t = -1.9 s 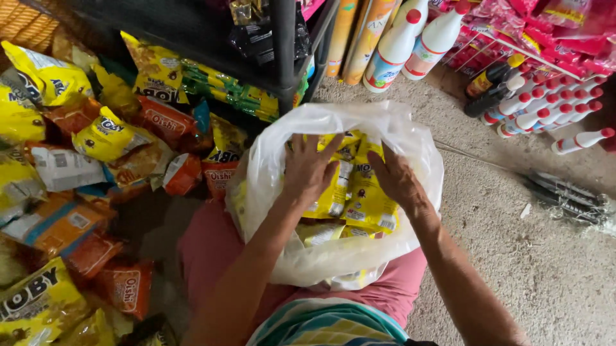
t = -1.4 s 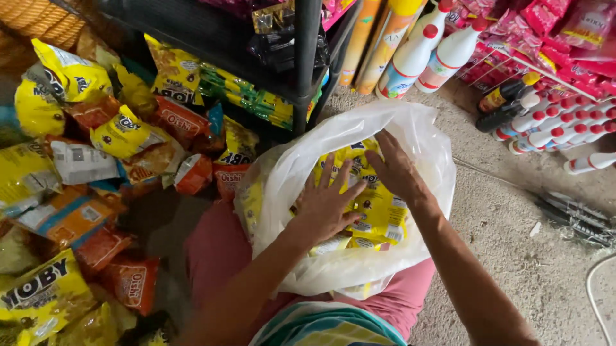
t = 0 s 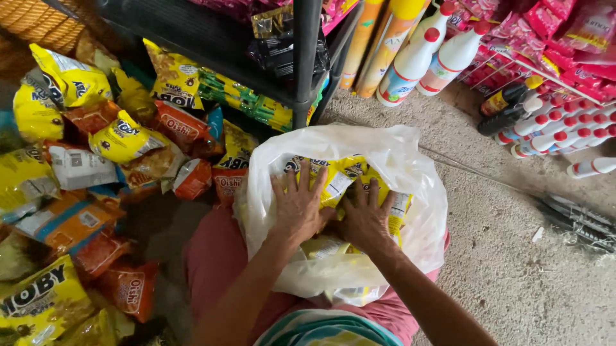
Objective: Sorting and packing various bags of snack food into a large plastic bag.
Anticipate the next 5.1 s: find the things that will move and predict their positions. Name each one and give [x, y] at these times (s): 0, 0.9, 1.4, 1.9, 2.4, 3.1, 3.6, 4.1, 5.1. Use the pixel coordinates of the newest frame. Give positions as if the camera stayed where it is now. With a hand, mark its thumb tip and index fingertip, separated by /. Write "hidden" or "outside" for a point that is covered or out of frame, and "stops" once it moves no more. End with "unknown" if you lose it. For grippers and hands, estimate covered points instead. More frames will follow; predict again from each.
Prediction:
large white plastic bag: [344, 211] [342, 210] [340, 211] [337, 197] [337, 208] [348, 206] [334, 196] stops
orange Oishi cracker packet: [193, 179] [193, 179] [193, 179] [193, 179] [193, 179] [193, 179] [193, 179] [193, 179] [173, 194]
orange Oishi cracker packet: [229, 185] [229, 185] [229, 185] [229, 185] [229, 185] [229, 185] [229, 185] [221, 191] [211, 185]
yellow Moby snack packet: [390, 204] [387, 202] [375, 221] [373, 215] [380, 192] [381, 181] [375, 193] stops
yellow Moby snack packet: [330, 183] [336, 178] [343, 184] [335, 177] [328, 177] [330, 177] [330, 186] stops
left hand: [333, 207]/[320, 169] [352, 236]/[343, 185] [356, 260]/[353, 197] [339, 242]/[350, 197] [339, 218]/[340, 185] [339, 228]/[341, 192] [202, 231]/[187, 226] [203, 221]/[186, 208] [160, 215]/[139, 204]
right hand: [328, 225]/[343, 188] [347, 210]/[350, 186] [353, 175]/[347, 151] [340, 172]/[348, 139] [344, 219]/[348, 179] [349, 215]/[347, 178] [178, 181]/[174, 172] [218, 197]/[209, 173] [209, 183]/[216, 172]

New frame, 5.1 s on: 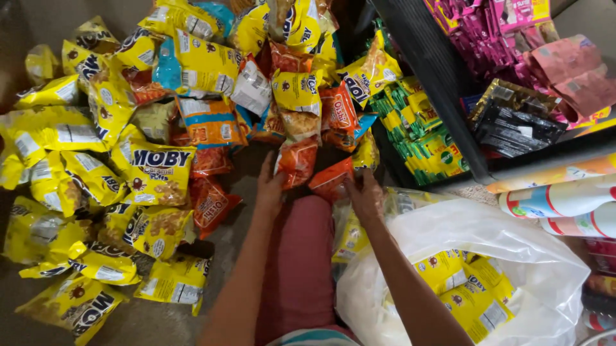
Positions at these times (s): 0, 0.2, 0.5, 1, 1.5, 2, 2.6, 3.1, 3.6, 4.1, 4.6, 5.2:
large white plastic bag: [462, 274] [462, 274] [462, 274] [462, 274] [462, 274] [462, 274] [462, 274] [462, 274] [462, 274] [462, 274] [444, 304] [482, 331]
orange Oishi cracker packet: [296, 161] [292, 173] [285, 174] [284, 186] [360, 266] outside outside [437, 276] [416, 301] [418, 288] [425, 290] hidden
orange Oishi cracker packet: [332, 179] [328, 181] [321, 184] [351, 186] [468, 312] outside outside outside outside outside outside outside
left hand: [285, 174]/[276, 153] [278, 169]/[284, 160] [290, 172]/[269, 174] [265, 184]/[273, 177] [355, 261]/[362, 211] outside/[479, 336] outside [438, 255]/[425, 235] [410, 293]/[399, 258] [406, 280]/[421, 244] [354, 278]/[347, 270] [382, 336]/[374, 300]
right hand: [344, 182]/[353, 176] [344, 180]/[351, 177] [326, 198]/[344, 175] [361, 188]/[354, 182] [469, 327]/[461, 286] outside/[565, 341] [489, 345]/[488, 315] outside outside outside/[460, 336] [382, 327]/[389, 285] [371, 288]/[373, 255]

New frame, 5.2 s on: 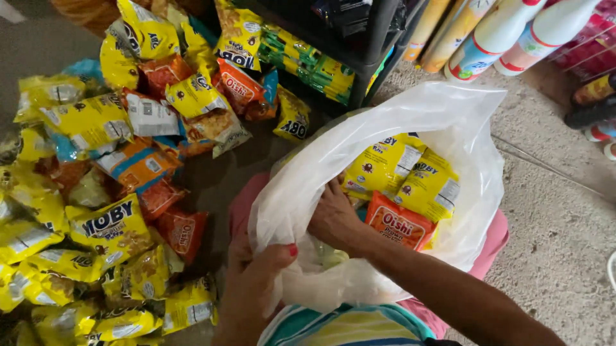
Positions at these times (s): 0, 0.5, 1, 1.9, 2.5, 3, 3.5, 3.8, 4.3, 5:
large white plastic bag: [380, 197] [377, 207] [378, 203] [378, 192] [361, 194] [381, 181] [378, 182] [379, 182] [380, 175] [386, 174]
orange Oishi cracker packet: hidden hidden [291, 174] [294, 171] [295, 169] [315, 163] stops
orange Oishi cracker packet: [398, 224] [398, 224] [398, 224] [351, 235] [364, 226] stops
yellow Moby snack packet: [428, 187] [428, 187] [428, 187] [428, 187] [410, 194] [427, 198] [437, 175] [413, 198] [411, 190] [411, 190]
yellow Moby snack packet: [383, 165] [383, 165] [383, 165] [383, 165] [355, 177] [358, 150] [359, 159] [364, 155] [349, 152] [345, 161]
left hand: [283, 251]/[282, 227] [275, 270]/[280, 239] [298, 267]/[304, 243] [292, 252]/[263, 198] [323, 201]/[319, 186] [360, 175]/[361, 165] [359, 162]/[379, 152] [365, 161]/[381, 145] [370, 222]/[368, 188] [362, 209]/[363, 196]
right hand: [307, 217]/[294, 190] [316, 202]/[301, 189] [343, 193]/[345, 166] [358, 244]/[350, 203] [404, 224]/[403, 187] [413, 146]/[414, 131] [381, 185]/[384, 149] [393, 162]/[391, 144] [385, 107]/[393, 87] [353, 142]/[354, 133]

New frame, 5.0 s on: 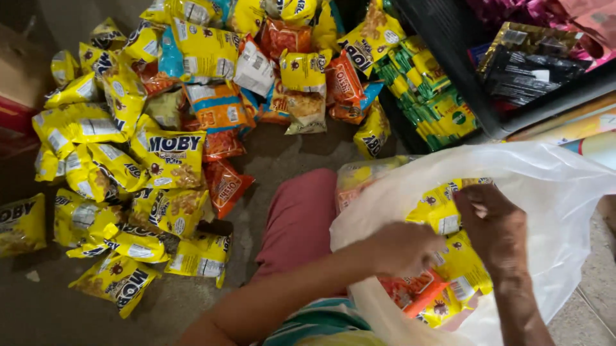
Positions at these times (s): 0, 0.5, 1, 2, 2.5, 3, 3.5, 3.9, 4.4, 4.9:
large white plastic bag: [472, 245] [453, 248] [431, 245] [426, 241] [429, 250] [437, 251] [428, 244] [435, 243] [435, 245] [445, 237]
yellow Moby snack packet: [460, 266] [451, 266] [472, 248] [474, 249] [469, 257] [449, 266] [471, 267] [461, 277] [489, 266] [471, 277]
yellow Moby snack packet: [438, 211] [436, 200] [427, 202] [425, 184] [435, 198] [428, 188] [424, 182] [426, 183] [428, 187] [435, 184]
left hand: [429, 264]/[433, 251] [426, 243]/[444, 214] [409, 236]/[409, 211] [423, 218]/[431, 188] [424, 214]/[435, 176] [430, 232]/[454, 191] [416, 199]/[435, 170] [416, 205]/[440, 177] [412, 203]/[443, 177] [439, 218]/[457, 191]
right hand: [458, 199]/[461, 191] [445, 213]/[460, 186] [419, 230]/[421, 195] [433, 194]/[456, 168] [440, 227]/[458, 207] [469, 226]/[480, 200] [439, 235]/[448, 222] [440, 211]/[455, 204] [421, 211]/[462, 188] [476, 221]/[508, 190]

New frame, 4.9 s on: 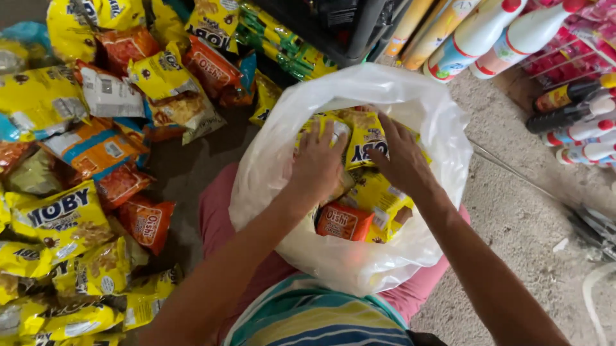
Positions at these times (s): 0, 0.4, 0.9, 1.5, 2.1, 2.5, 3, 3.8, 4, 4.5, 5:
large white plastic bag: [351, 178] [345, 194] [363, 187] [375, 189] [343, 199] [335, 198] [361, 196] [336, 187] [357, 195] stops
orange Oishi cracker packet: [304, 186] [304, 186] [304, 186] [304, 186] [291, 192] stops
orange Oishi cracker packet: [344, 222] [362, 243] [338, 248] stops
yellow Moby caramel puffs packet: [60, 219] [60, 219] [60, 219] [60, 219] [60, 219] [60, 219] [60, 219] [60, 219] [60, 219] [60, 219] [91, 229]
yellow Moby caramel puffs packet: [93, 271] [93, 271] [93, 271] [93, 271] [93, 271] [93, 271] [93, 271] [93, 271] [93, 271] [93, 271] [176, 251]
yellow Moby snack packet: [382, 202] [372, 195] [380, 187] stops
yellow Moby snack packet: [322, 135] [324, 147] stops
left hand: [338, 164]/[340, 133] [356, 242]/[359, 199] [391, 285]/[389, 259] [366, 290]/[355, 285] [328, 297]/[314, 286] [281, 249]/[276, 242] [302, 234]/[294, 225] [311, 244]/[309, 230] [282, 240]/[278, 214] [128, 277]/[43, 282] [66, 261]/[18, 281]
right hand: [368, 152]/[381, 112] [364, 206]/[371, 176] [408, 222]/[401, 204] [380, 247]/[370, 215] [309, 234]/[284, 202] [307, 228]/[309, 201] [316, 226]/[325, 223] [327, 218]/[296, 173] [294, 204]/[290, 183] [160, 280]/[140, 249] [168, 258]/[168, 251]

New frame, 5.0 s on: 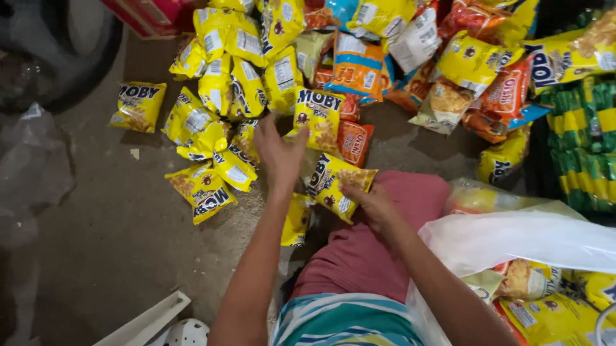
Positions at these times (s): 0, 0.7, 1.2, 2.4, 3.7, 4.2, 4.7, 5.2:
large white plastic bag: [520, 279] [520, 279] [520, 279] [520, 279] [520, 279] [520, 279] [559, 329] [542, 328]
orange Oishi cracker packet: [490, 340] [490, 340] [490, 340] [490, 340] [490, 340] [490, 340] outside outside
yellow Moby caramel puffs packet: [318, 117] [322, 114] [570, 324] [566, 309] [555, 287] [567, 293] [574, 304] [574, 304]
yellow Moby caramel puffs packet: [339, 185] [440, 210] outside outside outside outside outside outside
left hand: [305, 128]/[275, 112] [315, 136]/[329, 98] [593, 337]/[608, 306] [575, 324]/outside [553, 319]/[604, 297] [555, 319]/[612, 300] outside/[512, 338] outside/[446, 337]
right hand: [345, 189]/[342, 182] [504, 238]/[493, 203] outside outside [572, 318]/[610, 301] [566, 334]/outside outside [490, 328]/[497, 310]

